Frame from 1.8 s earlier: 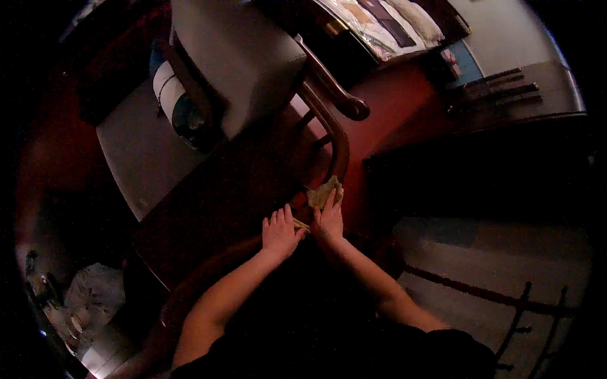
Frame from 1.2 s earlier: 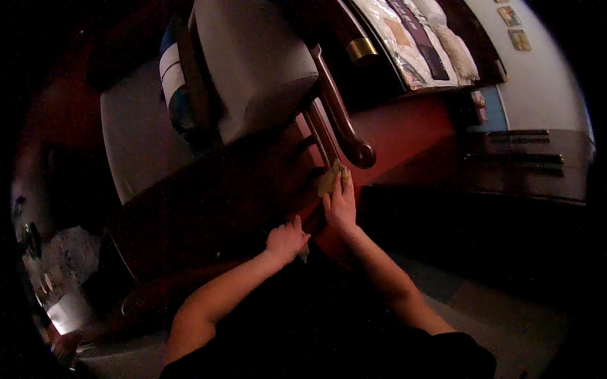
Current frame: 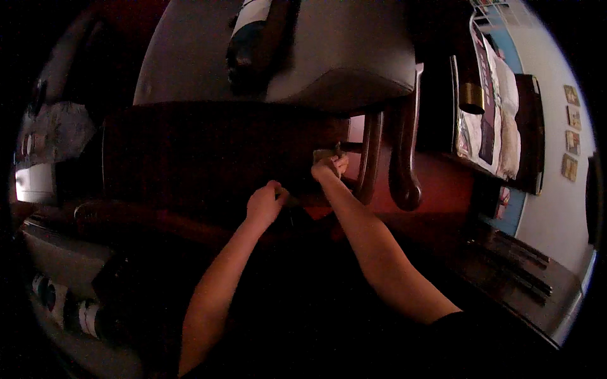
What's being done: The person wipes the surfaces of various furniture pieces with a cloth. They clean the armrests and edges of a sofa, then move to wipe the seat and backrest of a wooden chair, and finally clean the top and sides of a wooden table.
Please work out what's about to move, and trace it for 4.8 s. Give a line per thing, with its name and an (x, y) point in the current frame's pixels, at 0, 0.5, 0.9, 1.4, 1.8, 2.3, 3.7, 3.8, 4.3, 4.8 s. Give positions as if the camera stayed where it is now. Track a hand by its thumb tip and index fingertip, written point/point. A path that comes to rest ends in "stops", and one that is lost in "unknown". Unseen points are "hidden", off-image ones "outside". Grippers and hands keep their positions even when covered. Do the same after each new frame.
yellow-green wiping cloth: (327, 157) (329, 124) (305, 162) (268, 168) (252, 165) (243, 180) (248, 150) (242, 158) (268, 145) (318, 140)
olive-green wiping cloth: (285, 197) (281, 193) (263, 185) (248, 177) (221, 170) (223, 156) (233, 167) (231, 173) (254, 157) (295, 161)
left hand: (284, 193)/(278, 186) (277, 194)/(275, 181) (256, 186)/(252, 173) (240, 178)/(236, 165) (218, 168)/(215, 156) (221, 162)/(215, 151) (251, 181)/(251, 160) (254, 182)/(253, 162) (263, 187)/(274, 164) (283, 175)/(289, 162)
right hand: (315, 163)/(326, 156) (322, 129)/(331, 121) (309, 176)/(313, 166) (277, 181)/(277, 175) (257, 175)/(258, 169) (240, 172)/(240, 163) (270, 184)/(269, 167) (267, 187)/(263, 170) (285, 185)/(277, 170) (313, 174)/(316, 165)

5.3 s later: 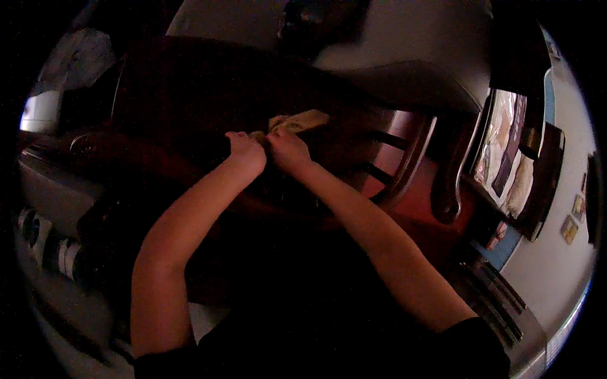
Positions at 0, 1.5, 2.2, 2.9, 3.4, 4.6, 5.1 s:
yellow-green wiping cloth: (292, 123) (79, 184) (98, 273) (93, 267) (97, 273) (90, 258) (117, 279)
olive-green wiping cloth: (256, 138) (91, 205) (107, 284) hidden hidden (99, 264) (130, 259)
left hand: (251, 164)/(252, 151) (90, 214)/(96, 203) (108, 281)/(110, 281) (85, 283)/(97, 275) (95, 285)/(104, 278) (88, 247)/(94, 261) (108, 237)/(120, 249)
right hand: (274, 151)/(273, 141) (96, 212)/(90, 201) (104, 273)/(105, 274) (92, 264)/(94, 262) (95, 267)/(95, 264) (87, 249)/(92, 261) (114, 273)/(120, 283)

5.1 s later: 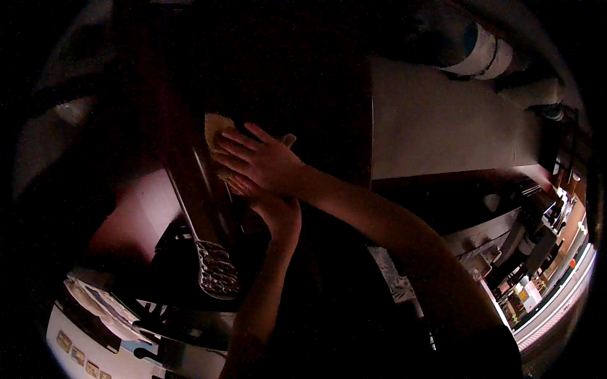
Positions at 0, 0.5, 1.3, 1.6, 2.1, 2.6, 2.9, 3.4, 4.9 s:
yellow-green wiping cloth: (237, 140) (327, 111) (303, 74) (216, 44) outside outside (365, 74) hidden (492, 259)
olive-green wiping cloth: (228, 173) (286, 133) (273, 112) (211, 88) (262, 11) (266, 11) (311, 77) hidden (491, 243)
left hand: (283, 188)/(255, 176) (328, 193)/(307, 165) (314, 148)/(286, 121) (282, 89)/(229, 86) (303, 48)/(274, 17) (296, 47)/(278, 18) (320, 133)/(318, 104) (306, 215)/(310, 204) (498, 238)/(489, 244)
right hand: (239, 175)/(220, 155) (304, 152)/(305, 120) (289, 119)/(279, 93) (228, 82)/(207, 67) (281, 18)/outside (278, 18)/outside (328, 100)/(350, 77) (305, 222)/(307, 209) (489, 263)/(491, 256)

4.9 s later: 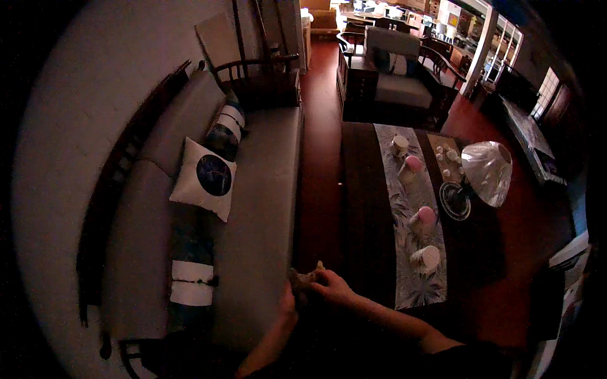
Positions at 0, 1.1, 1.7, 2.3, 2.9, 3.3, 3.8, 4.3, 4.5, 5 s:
yellow-green wiping cloth: (316, 272) (305, 154) (312, 122) (307, 93) (304, 74) (307, 74) (297, 71) (258, 75) (255, 82) (248, 89)
olive-green wiping cloth: (297, 281) (297, 159) (304, 123) (296, 91) (301, 77) (302, 74) (289, 73) (250, 81) (239, 91) (237, 96)
left hand: (287, 279)/(304, 277) (298, 156)/(305, 162) (302, 115)/(310, 119) (290, 89)/(294, 89) (303, 75)/(304, 78) (301, 70)/(303, 72) (281, 72)/(282, 74) (241, 83)/(237, 84) (247, 89)/(240, 87) (241, 96)/(233, 96)
right hand: (313, 283)/(315, 272) (305, 156)/(308, 159) (316, 123)/(319, 130) (301, 86)/(305, 90) (304, 73)/(306, 79) (308, 73)/(307, 77) (298, 70)/(298, 73) (256, 75)/(258, 78) (254, 82)/(255, 83) (251, 93)/(248, 91)

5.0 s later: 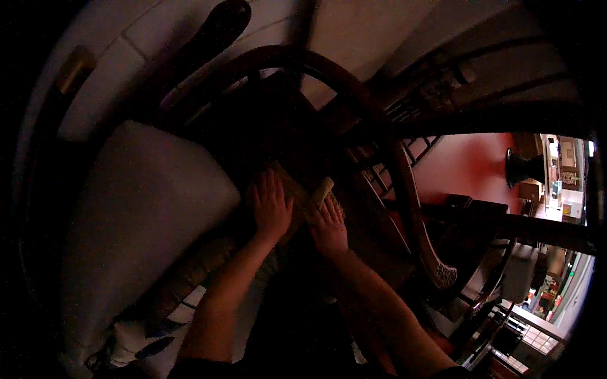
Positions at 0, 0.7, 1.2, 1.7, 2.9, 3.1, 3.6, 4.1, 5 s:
yellow-green wiping cloth: (324, 196) (328, 187) (329, 188) (332, 190) (365, 178) (356, 175) (374, 219) (384, 213) (399, 272)
olive-green wiping cloth: (285, 189) (276, 150) (292, 138) (301, 122) (328, 158) (324, 160) (321, 216) (353, 202) (374, 273)
left hand: (291, 198)/(278, 177) (271, 144)/(252, 129) (297, 136)/(283, 115) (314, 133)/(309, 109) (346, 179)/(346, 159) (343, 179)/(345, 159) (338, 240)/(343, 217) (368, 221)/(373, 200) (389, 284)/(393, 268)
right hand: (313, 226)/(315, 207) (318, 210)/(322, 189) (320, 211)/(322, 192) (320, 214)/(325, 193) (352, 192)/(367, 174) (334, 196)/(347, 177) (359, 239)/(372, 223) (365, 236)/(379, 219) (385, 290)/(393, 275)

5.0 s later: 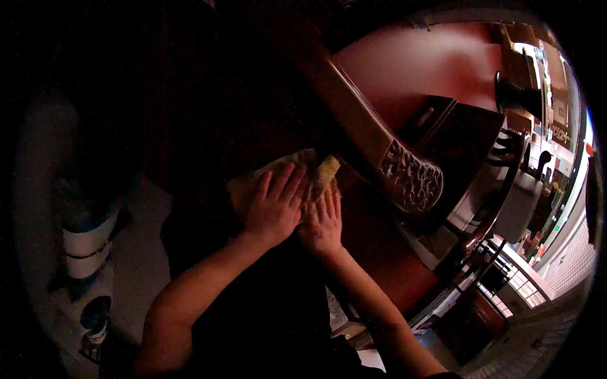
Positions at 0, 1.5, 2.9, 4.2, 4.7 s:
yellow-green wiping cloth: (323, 180) (294, 194) (206, 219) (259, 232) hidden
olive-green wiping cloth: (270, 182) (253, 216) (210, 237) (220, 230) (239, 261)
left hand: (302, 201)/(305, 172) (281, 232)/(276, 211) (212, 240)/(208, 227) (205, 223)/(199, 212) (227, 241)/(231, 237)
right hand: (301, 211)/(311, 184) (282, 228)/(280, 210) (222, 227)/(213, 219) (245, 223)/(248, 215) (239, 254)/(239, 250)

